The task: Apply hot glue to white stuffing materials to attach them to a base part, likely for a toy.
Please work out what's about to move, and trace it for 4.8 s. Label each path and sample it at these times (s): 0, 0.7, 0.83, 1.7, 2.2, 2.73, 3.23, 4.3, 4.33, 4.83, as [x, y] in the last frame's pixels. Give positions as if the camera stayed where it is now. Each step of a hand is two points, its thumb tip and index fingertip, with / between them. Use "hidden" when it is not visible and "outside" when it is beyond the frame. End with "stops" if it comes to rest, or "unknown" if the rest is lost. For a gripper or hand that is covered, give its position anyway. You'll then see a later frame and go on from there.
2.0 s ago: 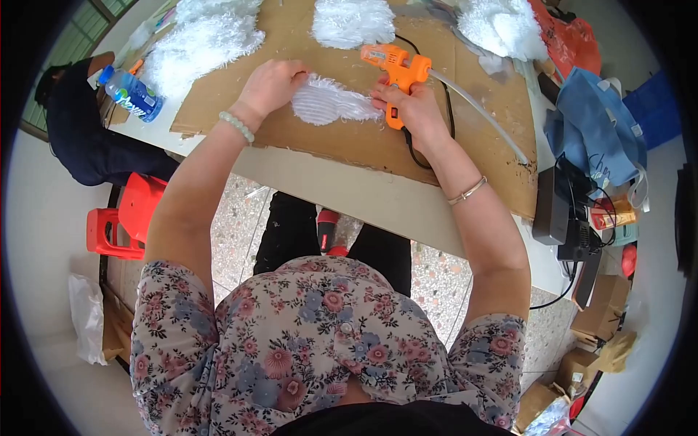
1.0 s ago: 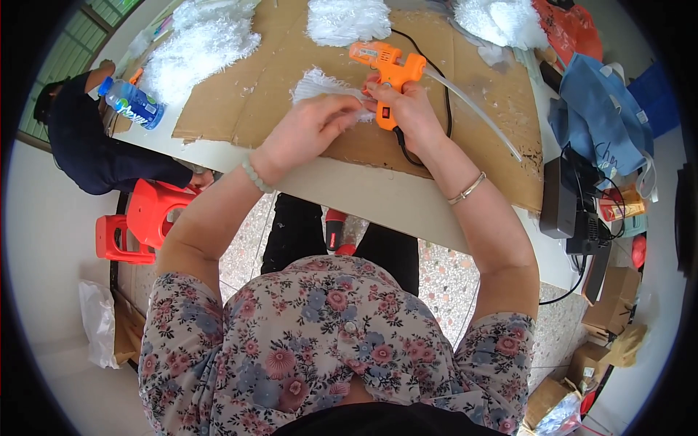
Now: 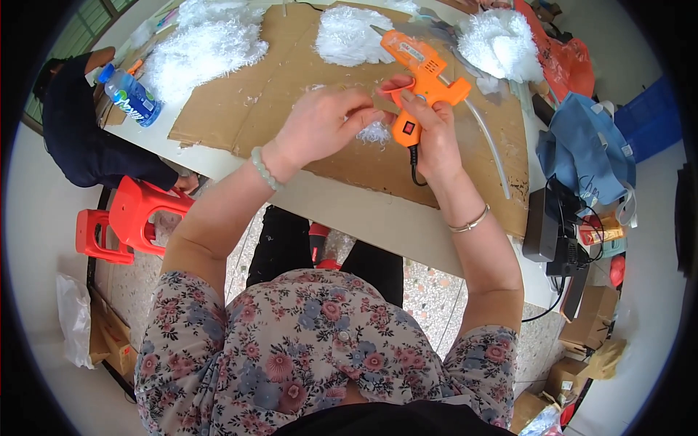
orange hot glue gun: [425, 76] [416, 76] [414, 76] [421, 75] [402, 83] [407, 83] [396, 96] [398, 90] [399, 90] [382, 94]
left hand: [370, 108]/[368, 108] [346, 111]/[345, 103] [358, 121]/[352, 106] [317, 122]/[326, 117] [354, 130]/[360, 109] [345, 157]/[353, 145] [357, 138]/[359, 125] [335, 160]/[345, 149] [334, 160]/[344, 148] [330, 149]/[343, 139]
right hand: [409, 92]/[398, 77] [400, 96]/[384, 83] [399, 97]/[384, 82] [407, 95]/[395, 82] [388, 103]/[383, 90] [392, 102]/[389, 93] [386, 113]/[378, 104] [382, 109]/[378, 103] [383, 108]/[379, 102] [369, 115]/[363, 107]

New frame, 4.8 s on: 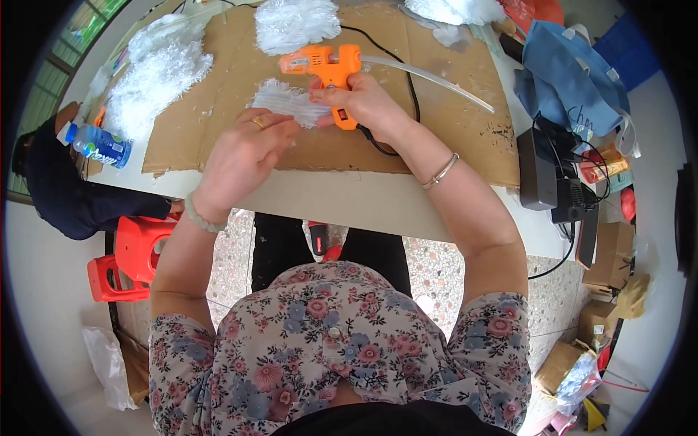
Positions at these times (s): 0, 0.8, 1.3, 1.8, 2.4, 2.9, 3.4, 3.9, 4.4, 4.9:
orange hot glue gun: [327, 68] [259, 130] [277, 139] [293, 144] [308, 107] [375, 47] [381, 52] [378, 55] [365, 62] [366, 62]
white furry fabric piece: [290, 102] [290, 102] [290, 102] [290, 102] [290, 102] [290, 102] [303, 107] [308, 101] [307, 103] [310, 97]
translucent plastic sheet: hidden hidden [415, 92] [436, 93] hidden hidden hidden hidden hidden hidden
left hand: [285, 138]/[294, 124] [409, 8]/[439, 5] [428, 66]/[436, 51] [458, 66]/[449, 56] outside [272, 131]/[280, 114] [313, 146]/[324, 130] [299, 126]/[313, 105] [310, 132]/[320, 120] [310, 116]/[317, 102]
right hand: [319, 92]/[313, 87] [275, 144]/[271, 125] [279, 143]/[272, 130] [289, 149]/[281, 137] [310, 136]/[307, 119] [362, 66]/[353, 60] [366, 65]/[356, 60] [361, 71]/[352, 67] [353, 85]/[349, 76] [352, 86]/[350, 76]

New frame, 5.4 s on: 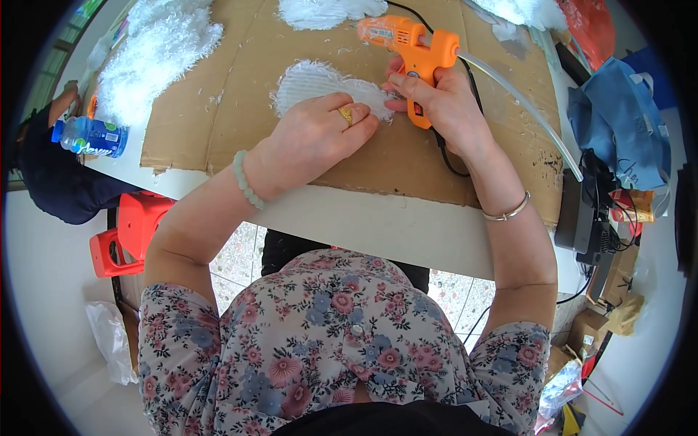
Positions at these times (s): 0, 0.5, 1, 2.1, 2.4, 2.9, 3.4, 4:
orange hot glue gun: [414, 50] [419, 46] hidden [447, 49] [481, 98] [459, 104] [450, 100] [419, 87]
white furry fabric piece: [329, 86] [325, 90] [320, 98] [332, 91] [336, 91] [337, 93] [333, 93] [326, 91]
left hand: [350, 137]/[368, 119] [347, 145]/[364, 127] [256, 84]/[266, 66] [326, 136]/[323, 118] [331, 143]/[329, 119] [333, 145]/[331, 117] [331, 143]/[326, 120] [331, 142]/[325, 120]

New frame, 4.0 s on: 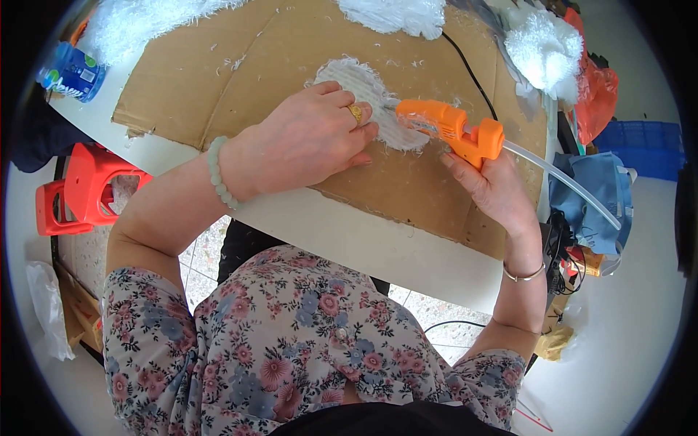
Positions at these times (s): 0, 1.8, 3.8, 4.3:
orange hot glue gun: [455, 129] [448, 105] [456, 64] [448, 87]
white furry fabric piece: [369, 100] hidden [382, 110] [378, 107]
right hand: [446, 162]/[455, 144] [445, 137]/[449, 127] [436, 81]/[424, 77] [430, 108]/[419, 95]

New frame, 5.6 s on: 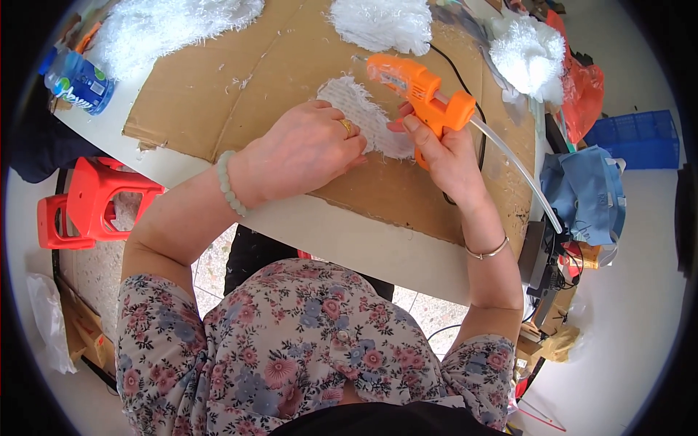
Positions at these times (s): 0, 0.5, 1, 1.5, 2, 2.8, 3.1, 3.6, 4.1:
orange hot glue gun: [425, 98] [385, 66] [427, 93] [417, 104] [408, 99] [436, 101] [429, 104] [414, 108] [411, 106]
white furry fabric piece: [366, 116] [358, 114] [366, 118] [359, 117] [360, 118] [367, 116] [360, 112] [345, 114] [344, 114]
left hand: [356, 158]/[344, 148] [348, 167]/[350, 150] [346, 170]/[344, 158] [343, 167]/[340, 161] [342, 167]/[339, 160] [342, 166]/[341, 159] [342, 162]/[351, 146] [302, 98]/[305, 91] [330, 77]/[326, 75]
right hand: [405, 123]/[402, 105] [369, 88]/[367, 80] [422, 126]/[418, 110] [410, 135]/[416, 127] [403, 127]/[409, 114] [420, 130]/[426, 127] [419, 119]/[405, 118] [399, 113]/[384, 115] [395, 116]/[381, 115]

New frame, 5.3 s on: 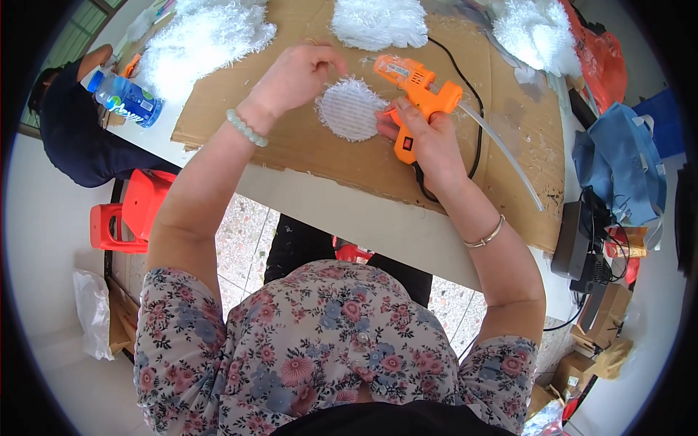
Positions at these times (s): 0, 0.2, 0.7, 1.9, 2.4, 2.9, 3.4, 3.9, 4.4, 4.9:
orange hot glue gun: [419, 90] [418, 92] [416, 90] [419, 124] [403, 114] [402, 114] [408, 116] [405, 118] [429, 137] [469, 140]
white furry fabric piece: [356, 110] [358, 111] [360, 111] [361, 122] [366, 126] [368, 127] [372, 128] [371, 128] [377, 118] [376, 128]
left hand: [324, 65]/[340, 68] [316, 80]/[322, 81] [340, 90]/[344, 88] [340, 74]/[356, 80] [354, 84]/[360, 80] [360, 88]/[365, 80] [360, 86]/[364, 81] [359, 86]/[363, 81] [361, 86]/[365, 82] [361, 100]/[360, 82]
right hand: [404, 99]/[392, 101] [404, 100]/[392, 101] [402, 99]/[390, 100] [407, 157]/[406, 149] [395, 145]/[400, 144] [398, 143]/[406, 152] [404, 146]/[413, 153] [403, 148]/[414, 157] [426, 167]/[435, 172] [462, 173]/[467, 165]

